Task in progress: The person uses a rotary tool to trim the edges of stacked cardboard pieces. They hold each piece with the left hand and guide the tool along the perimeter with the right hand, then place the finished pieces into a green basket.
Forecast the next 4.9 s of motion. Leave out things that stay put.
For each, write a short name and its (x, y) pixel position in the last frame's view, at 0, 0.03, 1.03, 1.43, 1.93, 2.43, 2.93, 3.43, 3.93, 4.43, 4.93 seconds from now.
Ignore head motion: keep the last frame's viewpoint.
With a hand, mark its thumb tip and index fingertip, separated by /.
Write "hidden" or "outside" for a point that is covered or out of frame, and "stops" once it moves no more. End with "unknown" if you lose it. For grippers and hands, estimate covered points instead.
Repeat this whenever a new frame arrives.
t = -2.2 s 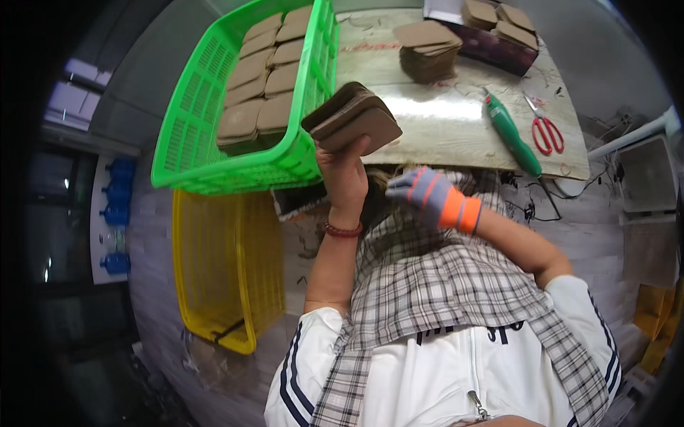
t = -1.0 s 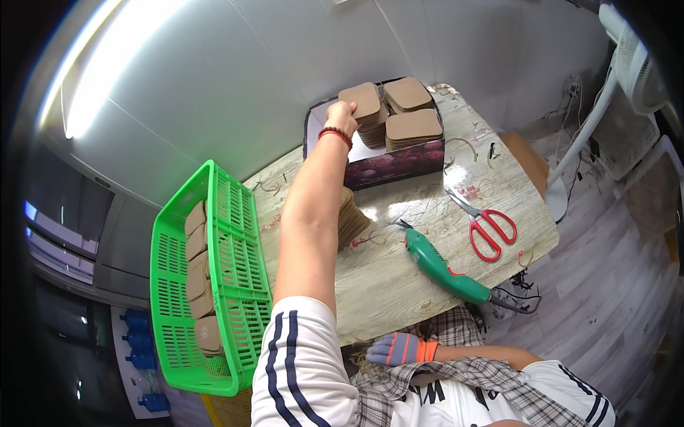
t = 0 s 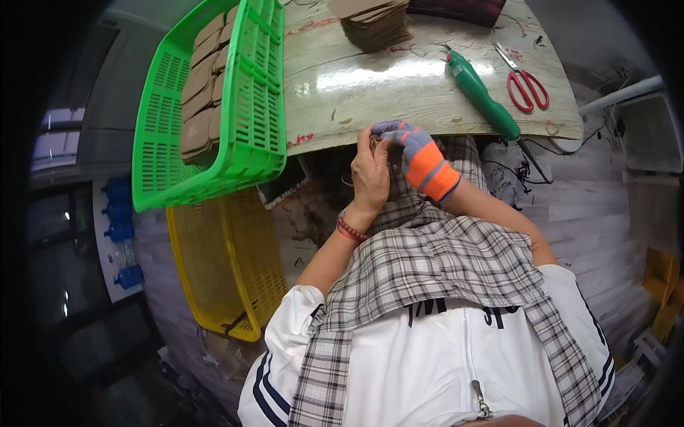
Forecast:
green electric cutter: (480, 94) (480, 94) (470, 84) (467, 90) (472, 85) (486, 96) (483, 120) (493, 116) (504, 114) (492, 128) (479, 137)
brown cardboard piece: (361, 5) (361, 5) (361, 5) (361, 5) outside (385, 35) (390, 36) (417, 52) (423, 75) (417, 110) (385, 120)
left hand: (383, 139)/(381, 128) (378, 144)/(374, 131) (343, 161)/(348, 142) (329, 25)/(310, 7) (339, 5)/(327, 4) (391, 48)/(378, 37) (398, 52)/(383, 37) (425, 72)/(412, 55) (418, 91)/(413, 71) (402, 119)/(410, 98) (376, 108)/(370, 95)
right hand: (384, 142)/(376, 137) (382, 145)/(373, 141) (467, 110)/(467, 100) (470, 113)/(486, 86) (473, 103)/(485, 87) (487, 108)/(487, 110) (478, 135)/(482, 133) (486, 128)/(489, 126) (501, 128)/(502, 126) (490, 146)/(493, 140) (479, 151)/(482, 148)

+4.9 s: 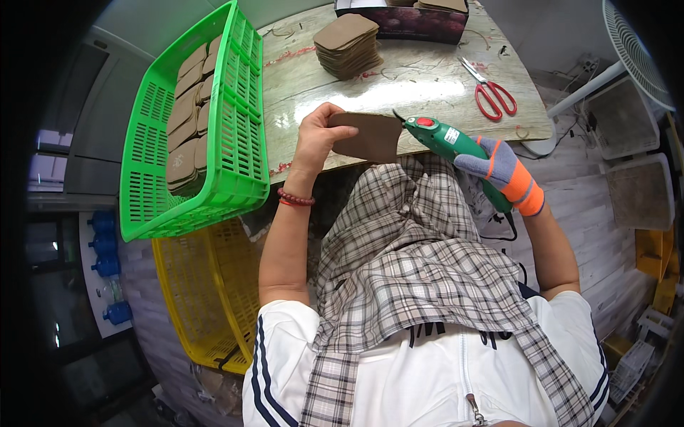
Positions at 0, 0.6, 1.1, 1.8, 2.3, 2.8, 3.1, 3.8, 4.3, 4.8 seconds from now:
green electric cutter: (455, 147) (444, 154) (453, 137) (458, 134) (466, 125) (471, 123) (481, 118) (470, 137) (464, 149) (450, 153)
brown cardboard piece: (367, 137) (380, 158) (314, 128) (324, 124) stops
brown cardboard piece: (344, 32) (344, 32) (344, 32) (347, 22) (386, 50) (407, 68) (414, 89) (405, 130) (374, 130) (385, 150)
left hand: (356, 129)/(350, 116) (378, 145)/(377, 131) (304, 125)/(296, 112) (333, 35)/(317, 30) (384, 66)/(374, 58) (408, 87)/(397, 73) (410, 108)/(404, 95) (386, 139)/(391, 123) (361, 120)/(357, 110) (379, 136)/(379, 127)
right hand: (456, 159)/(459, 158) (444, 168)/(448, 166) (453, 150)/(454, 146) (455, 147)/(459, 144) (459, 139)/(462, 138) (465, 137)/(468, 140) (476, 133)/(476, 134) (470, 158)/(470, 151) (467, 165)/(470, 166) (452, 169)/(455, 168)

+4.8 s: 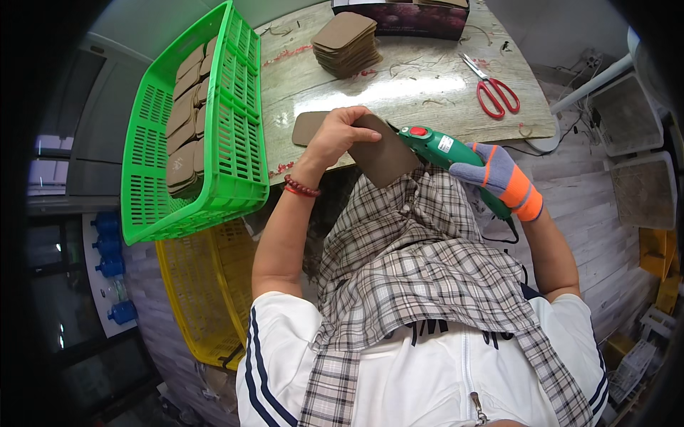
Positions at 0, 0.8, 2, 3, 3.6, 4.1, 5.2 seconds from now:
green electric cutter: (450, 153) (451, 139) (466, 125) (484, 137) (468, 141) (448, 145) (451, 135)
brown cardboard piece: (383, 152) (315, 123) (315, 123) (315, 123) (315, 123) (315, 123) hidden
brown cardboard piece: (343, 31) (343, 31) (377, 58) (397, 107) (374, 128) (381, 142) (316, 122)
left hand: (377, 136)/(378, 126) (322, 54)/(303, 40) (384, 69)/(373, 60) (383, 119)/(385, 100) (364, 121)/(361, 107) (375, 128)/(377, 118) (331, 37)/(315, 28)
right hand: (453, 169)/(456, 168) (447, 153)/(452, 151) (460, 141)/(464, 143) (483, 157)/(488, 156) (469, 158)/(471, 158) (451, 162)/(456, 160) (447, 149)/(450, 147)

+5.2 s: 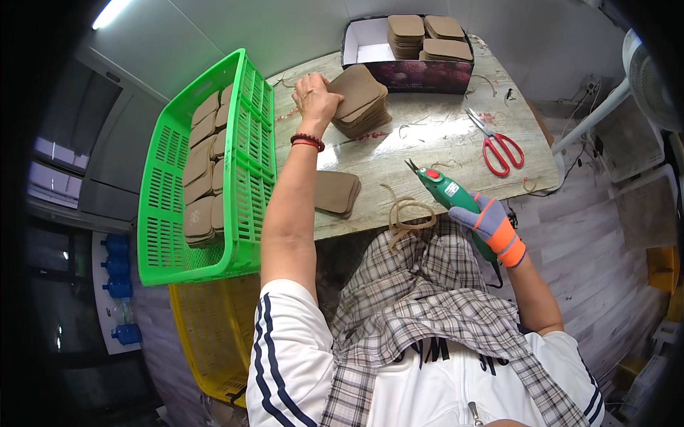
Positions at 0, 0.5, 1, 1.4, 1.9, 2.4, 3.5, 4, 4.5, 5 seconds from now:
green electric cutter: (456, 199) (466, 187) (477, 186) (492, 187) (482, 198) (482, 204) (480, 207) (468, 222) (445, 214) (460, 196)
brown cardboard piece: (354, 90) (380, 128) (410, 147) (420, 172) (419, 199) (393, 182) (399, 200) (395, 214) (402, 240) (325, 194)
left hand: (341, 94)/(325, 85) (379, 132)/(369, 119) (409, 154)/(398, 138) (409, 175)/(405, 159) (402, 197)/(407, 179) (380, 182)/(381, 163) (385, 188)/(380, 176) (385, 189)/(384, 179) (401, 214)/(404, 194) (327, 121)/(311, 105)
right hand: (453, 214)/(456, 209) (461, 204)/(464, 202) (472, 203)/(473, 204) (488, 205)/(488, 201) (480, 218)/(484, 215) (482, 224)/(483, 215) (481, 227)/(483, 218) (468, 243)/(472, 233) (444, 234)/(448, 224) (457, 212)/(462, 208)

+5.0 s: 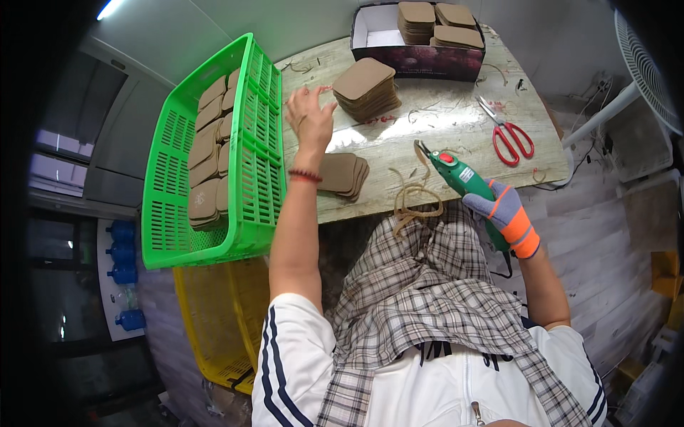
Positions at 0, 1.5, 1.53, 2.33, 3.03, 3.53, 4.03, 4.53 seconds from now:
green electric cutter: (469, 184) (491, 167) (492, 165) (487, 191) (473, 204) (446, 189) (465, 179) (468, 177)
brown cardboard piece: (362, 78) (423, 131) (425, 134) (422, 186) (396, 192) (402, 217) (336, 177) (336, 177)
left hand: (335, 105)/(319, 89) (427, 144)/(417, 131) (429, 148)/(418, 134) (406, 189)/(413, 169) (387, 173)/(384, 163) (397, 190)/(399, 168) (332, 121)/(317, 105) (360, 83)/(343, 77)
right hand: (466, 199)/(471, 195) (485, 185)/(486, 183) (487, 184)/(487, 182) (485, 212)/(492, 209) (474, 222)/(479, 219) (449, 207)/(453, 201) (464, 195)/(466, 190) (462, 190)/(470, 188)

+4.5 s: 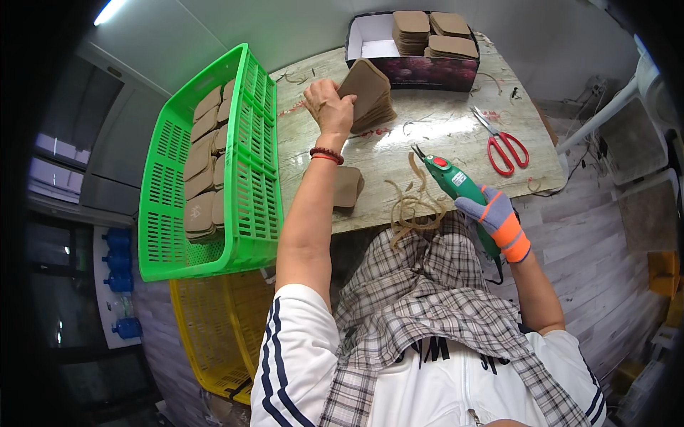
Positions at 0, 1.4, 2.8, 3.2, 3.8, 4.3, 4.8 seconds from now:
green electric cutter: (463, 189) (488, 183) (450, 211) (435, 193) (453, 190) (463, 179) (472, 191)
brown cardboard piece: (362, 89) (412, 169) (382, 218) (353, 202) (324, 190) stops
brown cardboard piece: hidden (355, 95) (355, 95) (355, 95) (359, 92) (356, 93) (388, 115)
left hand: (354, 95)/(337, 90) (408, 175)/(405, 157) (377, 193)/(377, 182) (347, 188)/(343, 162) (352, 100)/(334, 91) (352, 103)/(343, 98) (387, 127)/(374, 117)
right hand: (457, 202)/(464, 199) (483, 203)/(484, 200) (451, 230)/(455, 222) (434, 214)/(437, 206) (449, 206)/(455, 202) (458, 196)/(462, 193) (465, 208)/(468, 204)

